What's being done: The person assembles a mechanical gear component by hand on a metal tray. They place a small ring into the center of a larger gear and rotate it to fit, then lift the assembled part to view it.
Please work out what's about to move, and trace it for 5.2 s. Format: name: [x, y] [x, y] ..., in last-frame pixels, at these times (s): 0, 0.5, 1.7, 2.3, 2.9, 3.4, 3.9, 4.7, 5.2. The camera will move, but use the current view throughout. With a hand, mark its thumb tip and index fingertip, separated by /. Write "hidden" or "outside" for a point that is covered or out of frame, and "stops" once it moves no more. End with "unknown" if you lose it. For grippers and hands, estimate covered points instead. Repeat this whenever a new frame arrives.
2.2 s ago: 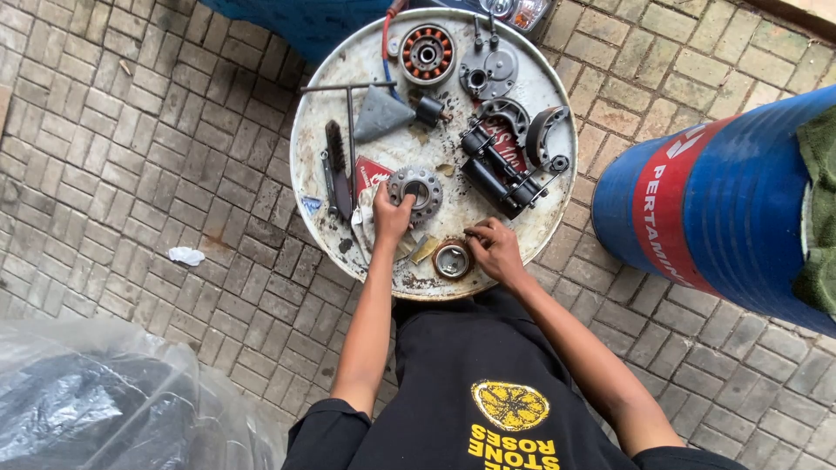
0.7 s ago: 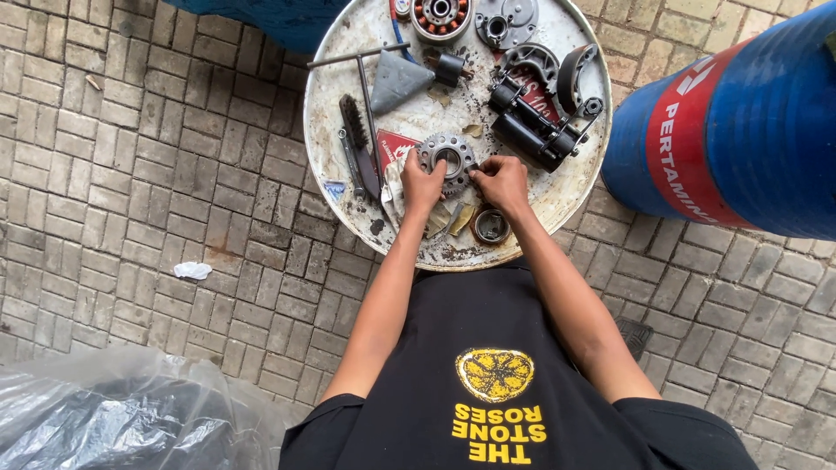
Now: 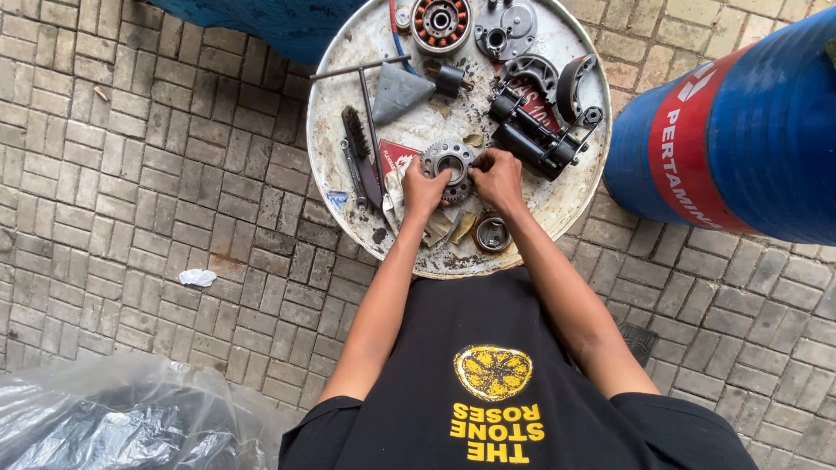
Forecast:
left hand: [445, 175]/[433, 174] [444, 173]/[436, 171] [446, 178]/[437, 174] [445, 180]/[438, 176] [448, 182]/[439, 174] [447, 183]/[439, 174] [446, 181]/[437, 172] [443, 173]/[422, 148] [447, 180]/[433, 153]
right hand: [467, 173]/[469, 168] [467, 172]/[470, 169] [464, 179]/[469, 179] [464, 177]/[466, 177] [463, 174]/[467, 174] [465, 172]/[467, 171] [463, 182]/[466, 180] [471, 180]/[469, 178] [465, 188]/[465, 185]

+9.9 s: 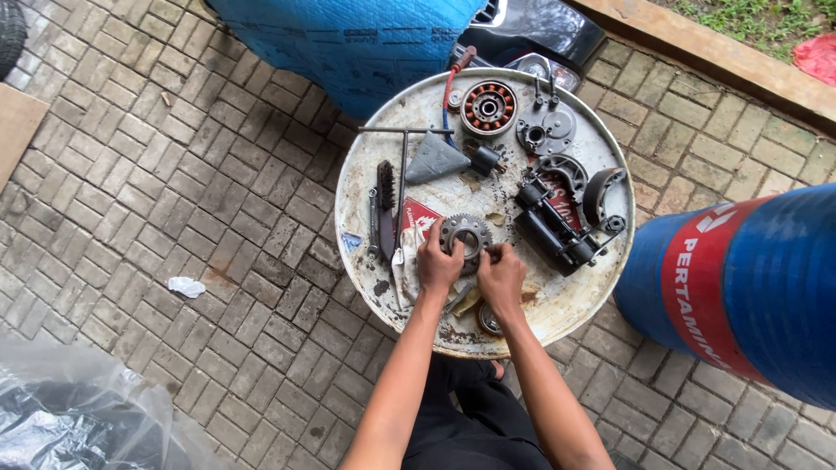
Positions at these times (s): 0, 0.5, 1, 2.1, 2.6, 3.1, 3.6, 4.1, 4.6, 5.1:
small grey sandpaper piece: [492, 251] [489, 257] [491, 250] [494, 249] [492, 249] [487, 258] [491, 254] [488, 257] [497, 268] [495, 258]

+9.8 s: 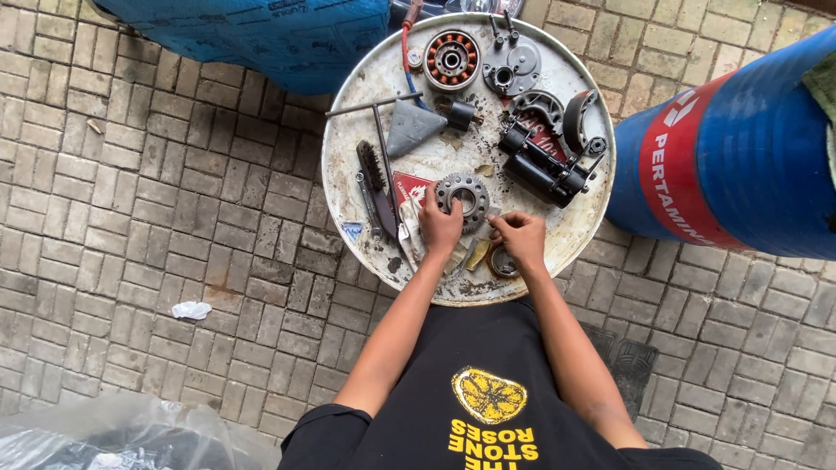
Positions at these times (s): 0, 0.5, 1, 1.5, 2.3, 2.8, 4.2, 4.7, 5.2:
perforated steel gear: [461, 202] [461, 200] [461, 194] [456, 196] [446, 180] [444, 171] [453, 185] stops
small grey sandpaper piece: [494, 214] [494, 217] [483, 209] [478, 206] [477, 188] [480, 175] [495, 213] [490, 220] [485, 207]
left hand: [458, 202]/[447, 181] [461, 203]/[447, 183] [457, 194]/[447, 171] [454, 195]/[445, 175] [407, 168]/[448, 131] [399, 174]/[433, 113] [409, 187]/[456, 124] stops
right hand: [488, 216]/[493, 223] [491, 222]/[495, 209] [479, 211]/[485, 208] [475, 207]/[482, 203] [478, 190]/[480, 189] [483, 176]/[495, 175] [486, 204]/[510, 210] [487, 210]/[501, 212] [481, 211]/[493, 215]

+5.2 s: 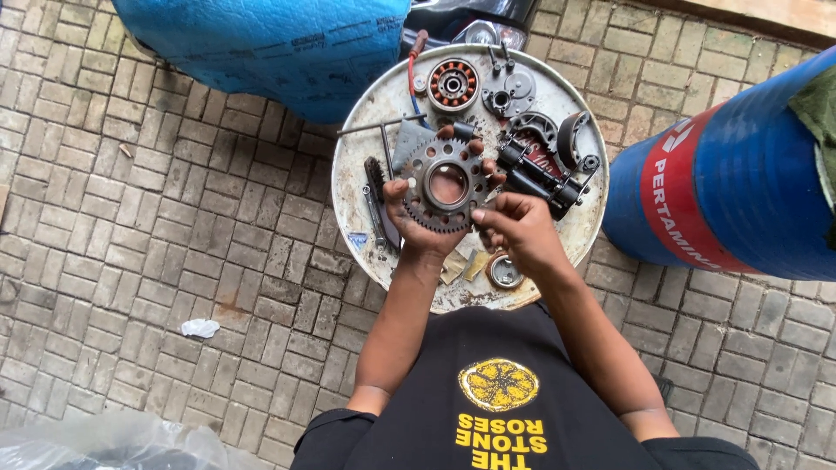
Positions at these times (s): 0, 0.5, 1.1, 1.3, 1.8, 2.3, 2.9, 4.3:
small grey sandpaper piece: [475, 209] [477, 210] [482, 227] [487, 211] [487, 208] [488, 224] [485, 236] [494, 240]
left hand: [403, 182]/[448, 126] [402, 188]/[448, 128] [404, 184]/[453, 127] [406, 183]/[455, 125] [407, 182]/[458, 121] [409, 185]/[460, 124] [401, 184]/[456, 126] [397, 198]/[445, 130]
right hand: [472, 212]/[483, 217] [475, 214]/[483, 223] [477, 218]/[490, 223] [482, 213]/[493, 221] [484, 211]/[493, 222] [482, 220]/[495, 225] [478, 230]/[488, 227] [490, 242]/[497, 240]

